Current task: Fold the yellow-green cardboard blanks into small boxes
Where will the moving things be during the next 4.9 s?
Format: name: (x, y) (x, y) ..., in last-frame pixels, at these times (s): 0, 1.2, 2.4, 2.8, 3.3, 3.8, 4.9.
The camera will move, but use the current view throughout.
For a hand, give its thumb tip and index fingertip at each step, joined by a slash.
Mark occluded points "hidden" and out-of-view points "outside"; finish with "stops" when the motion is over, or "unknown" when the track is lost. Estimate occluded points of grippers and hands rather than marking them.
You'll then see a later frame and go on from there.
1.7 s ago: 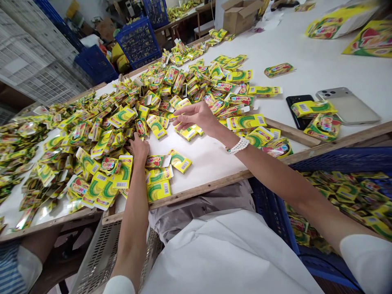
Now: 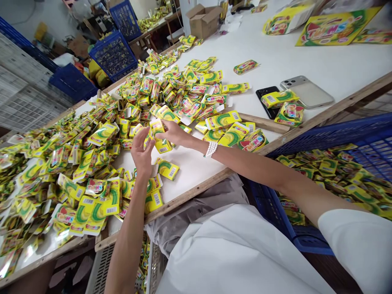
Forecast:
yellow-green cardboard box: (160, 136) (167, 144) (154, 140) (155, 141) (161, 143) (163, 146) (159, 149)
left hand: (156, 138)/(145, 126) (164, 145)/(155, 130) (159, 142)/(147, 132) (162, 142)/(147, 132) (163, 146)/(156, 138) (164, 146)/(156, 138) (153, 141)/(148, 143)

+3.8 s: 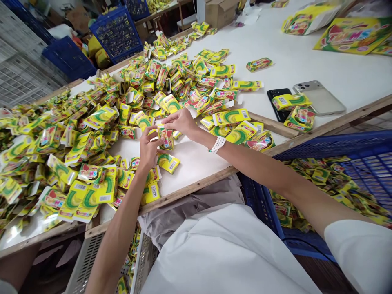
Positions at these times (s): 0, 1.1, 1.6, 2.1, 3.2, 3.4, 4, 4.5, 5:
yellow-green cardboard box: hidden hidden hidden hidden hidden hidden hidden (156, 137) (162, 129)
yellow-green cardboard blank: hidden hidden hidden hidden hidden (128, 137) (131, 128) (145, 125) (137, 121)
left hand: (167, 137)/(159, 128) (156, 130)/(150, 132) (159, 138)/(150, 136) (160, 137)/(151, 136) (134, 127)/(135, 129) (133, 134)/(129, 127) (144, 132)/(131, 122) (149, 132)/(149, 125) (151, 128)/(147, 125)

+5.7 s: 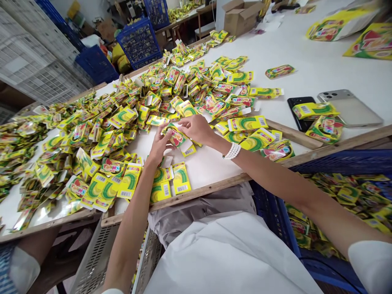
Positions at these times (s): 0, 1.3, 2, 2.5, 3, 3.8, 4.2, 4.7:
yellow-green cardboard box: (180, 140) (177, 132) (177, 131) (179, 135) (179, 136) (180, 137) stops
left hand: (174, 130)/(171, 124) (158, 126)/(153, 121) (186, 136)/(174, 124) (182, 136)/(169, 127) (181, 137)/(173, 133) (176, 129)/(174, 130) (176, 134)/(172, 135) (175, 136)/(174, 136)
right hand: (178, 128)/(176, 124) (174, 124)/(178, 120) (177, 130)/(172, 120) (176, 131)/(177, 127) (176, 125)/(172, 121) (174, 128)/(174, 131) stops

